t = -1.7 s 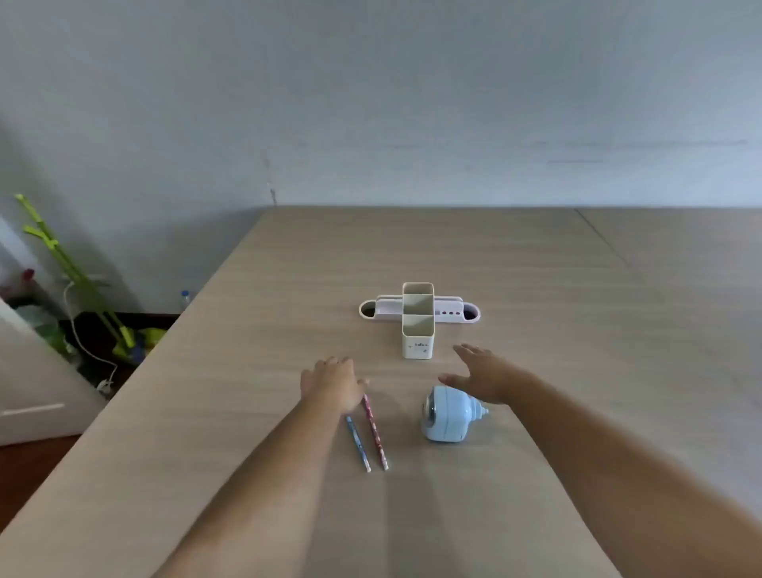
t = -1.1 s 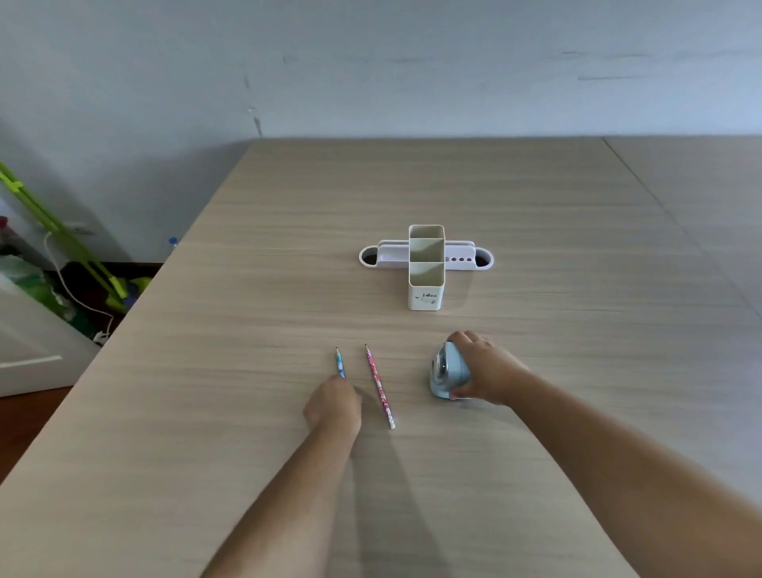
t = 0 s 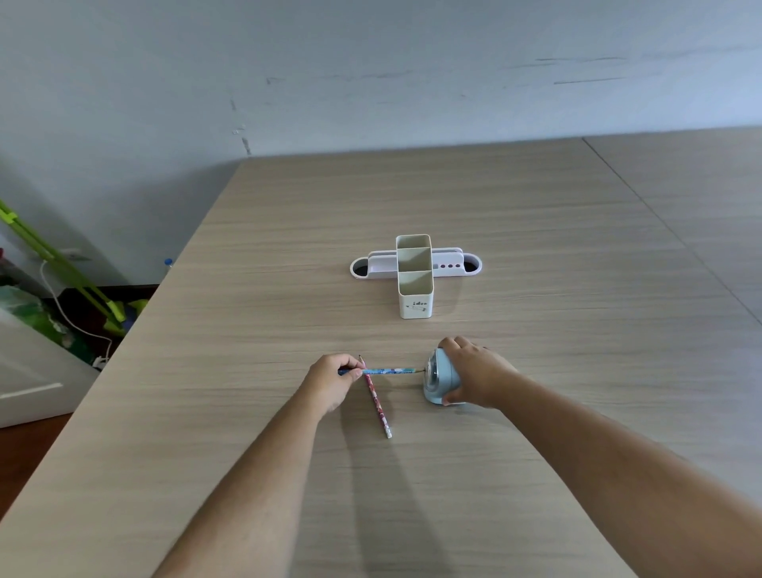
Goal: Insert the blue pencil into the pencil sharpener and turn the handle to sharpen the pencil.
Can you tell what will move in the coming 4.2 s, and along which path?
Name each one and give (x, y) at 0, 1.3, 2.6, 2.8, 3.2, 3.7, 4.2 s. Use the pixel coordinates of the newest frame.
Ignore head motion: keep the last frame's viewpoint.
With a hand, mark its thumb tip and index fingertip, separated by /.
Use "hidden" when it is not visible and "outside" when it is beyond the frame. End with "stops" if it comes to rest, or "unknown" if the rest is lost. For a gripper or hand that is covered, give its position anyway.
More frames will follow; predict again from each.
light blue crank pencil sharpener: (445, 378) (459, 374) (462, 376) (460, 377) (460, 377) (459, 378) (465, 379)
left hand: (357, 369)/(363, 372) (467, 406)/(454, 335) (452, 400)/(451, 352) (455, 401)/(450, 352) (453, 402)/(451, 352) (456, 401)/(451, 352) (458, 398)/(458, 353)
right hand: (442, 401)/(440, 347) (499, 379)/(493, 377) (498, 369)/(502, 381) (484, 360)/(484, 368) (484, 344)/(486, 351) (483, 362)/(484, 367) (496, 397)/(496, 405)

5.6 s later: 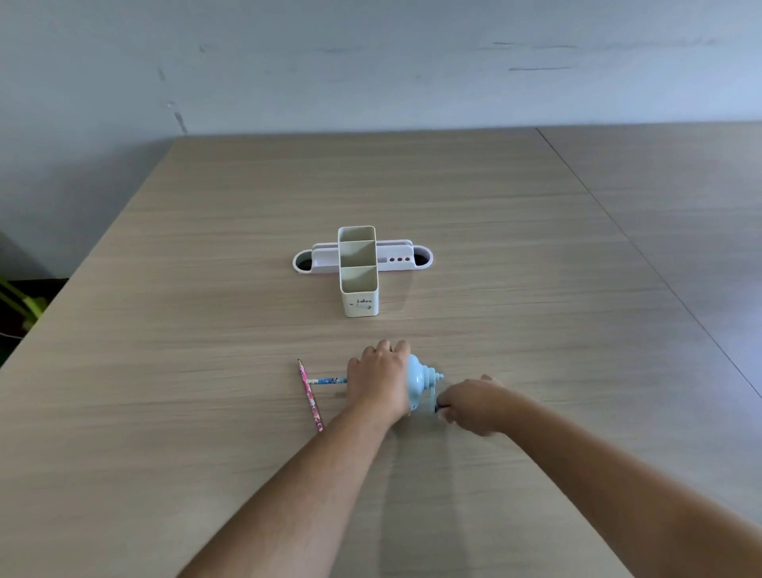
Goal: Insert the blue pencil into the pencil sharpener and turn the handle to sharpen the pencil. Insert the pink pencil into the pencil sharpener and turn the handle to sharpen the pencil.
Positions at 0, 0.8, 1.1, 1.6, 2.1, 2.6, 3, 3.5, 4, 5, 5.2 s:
blue pencil: (341, 380) (358, 384) (265, 386) (253, 440) (278, 415) stops
pink pencil: (311, 398) (311, 398) (311, 398) (311, 398) (309, 384) (313, 363) (314, 386) (338, 387) (326, 376) stops
light blue crank pencil sharpener: (411, 381) (390, 386) (403, 382) (384, 381) (389, 381) (386, 384) (386, 381) (383, 383) (396, 381) (408, 384) (407, 382)
left hand: (401, 405)/(399, 356) (339, 375)/(342, 372) (250, 388)/(252, 388) (290, 433)/(266, 427) (331, 402)/(320, 413) (306, 374)/(308, 384) (291, 383)/(299, 392) (335, 376)/(341, 375) (396, 401)/(396, 323) (394, 396)/(400, 353) (396, 395)/(400, 354)
right hand: (446, 406)/(450, 421) (384, 400)/(377, 345) (400, 395)/(392, 340) (381, 393)/(373, 341) (386, 394)/(379, 341) (380, 395)/(374, 342) (379, 394)/(374, 341) (377, 394)/(370, 344) (441, 346)/(430, 341) (441, 366)/(442, 377) (437, 364)/(433, 363)

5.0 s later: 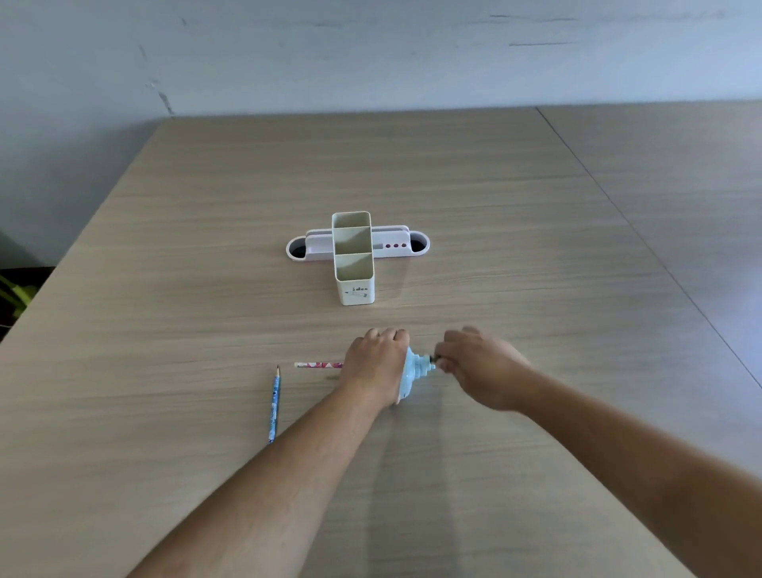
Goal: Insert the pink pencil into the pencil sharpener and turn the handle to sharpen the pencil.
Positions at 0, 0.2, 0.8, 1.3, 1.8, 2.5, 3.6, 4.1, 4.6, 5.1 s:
pink pencil: (332, 365) (332, 365) (332, 365) (332, 365) (332, 365) (332, 365) (332, 365) (332, 365) (341, 377) (275, 372)
light blue crank pencil sharpener: (405, 373) (404, 371) (403, 371) (404, 369) (405, 369) (402, 372) (404, 368) (395, 371) (376, 376) (385, 375)
left hand: (391, 386)/(396, 343) (392, 384)/(396, 344) (395, 385)/(395, 341) (390, 380)/(393, 341) (388, 380)/(393, 341) (393, 383)/(395, 344) (388, 379)/(394, 341) (404, 404)/(397, 318) (331, 364)/(337, 362) (271, 379)/(266, 382)
right hand: (438, 355)/(439, 366) (434, 352)/(430, 352) (428, 335)/(420, 332) (430, 387)/(430, 388) (430, 377)/(428, 378) (430, 335)/(425, 335) (428, 341)/(419, 345) (445, 339)/(435, 338) (368, 386)/(362, 333) (375, 384)/(371, 331)

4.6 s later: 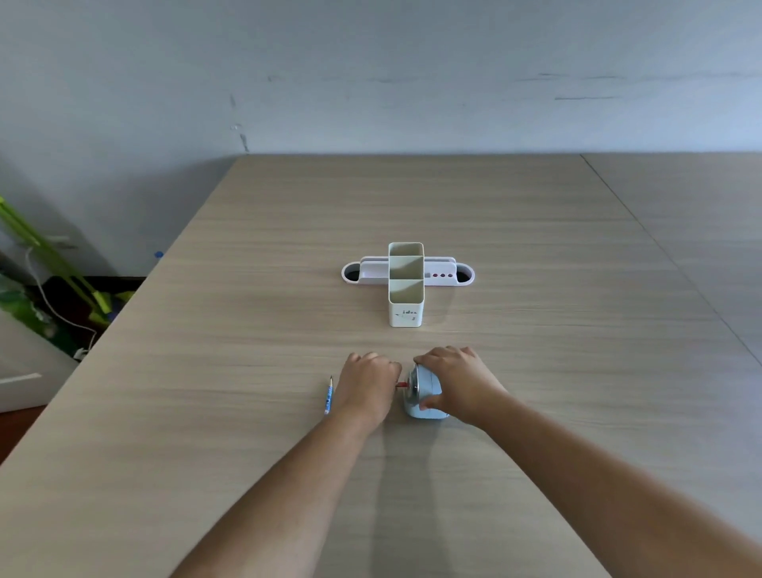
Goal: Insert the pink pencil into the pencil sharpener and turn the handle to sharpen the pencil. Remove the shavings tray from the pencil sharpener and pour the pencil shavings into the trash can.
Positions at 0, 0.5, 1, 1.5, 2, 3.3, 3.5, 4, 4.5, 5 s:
pink pencil: (401, 385) (342, 376) (355, 424) (358, 409) stops
light blue crank pencil sharpener: (426, 392) (434, 391) (433, 390) (441, 391) (446, 391) (443, 377) stops
translucent blue shavings tray: hidden hidden hidden hidden hidden (263, 426) outside outside outside outside
left hand: (383, 378)/(388, 377) (329, 386)/(323, 389) (363, 427)/(349, 429) (413, 349)/(404, 330) (440, 408)/(444, 363) (282, 457)/(248, 404) outside outside outside outside
right hand: (417, 401)/(413, 352) (424, 399)/(421, 351) (426, 399)/(423, 352) (473, 345)/(464, 344) (456, 429)/(462, 369) (302, 447)/(263, 396) outside outside outside outside

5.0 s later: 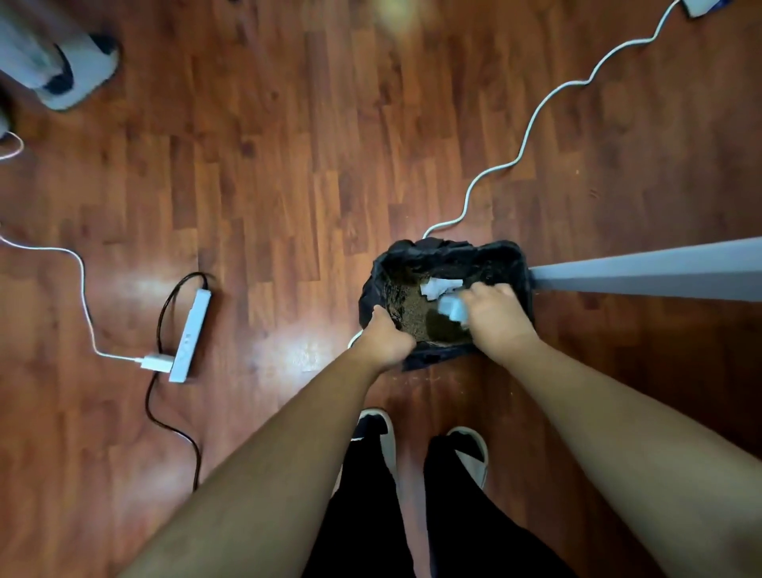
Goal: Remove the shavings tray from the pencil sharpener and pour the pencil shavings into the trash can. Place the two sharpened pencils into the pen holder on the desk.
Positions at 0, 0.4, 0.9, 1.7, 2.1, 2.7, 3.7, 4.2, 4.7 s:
translucent blue shavings tray: (454, 307) (461, 305) (550, 221) hidden hidden hidden hidden hidden hidden
left hand: (408, 344)/(378, 313) (405, 349)/(383, 319) (504, 330)/(450, 159) unknown
right hand: (471, 315)/(463, 290) (472, 313)/(472, 287) (616, 223)/(587, 196) unknown

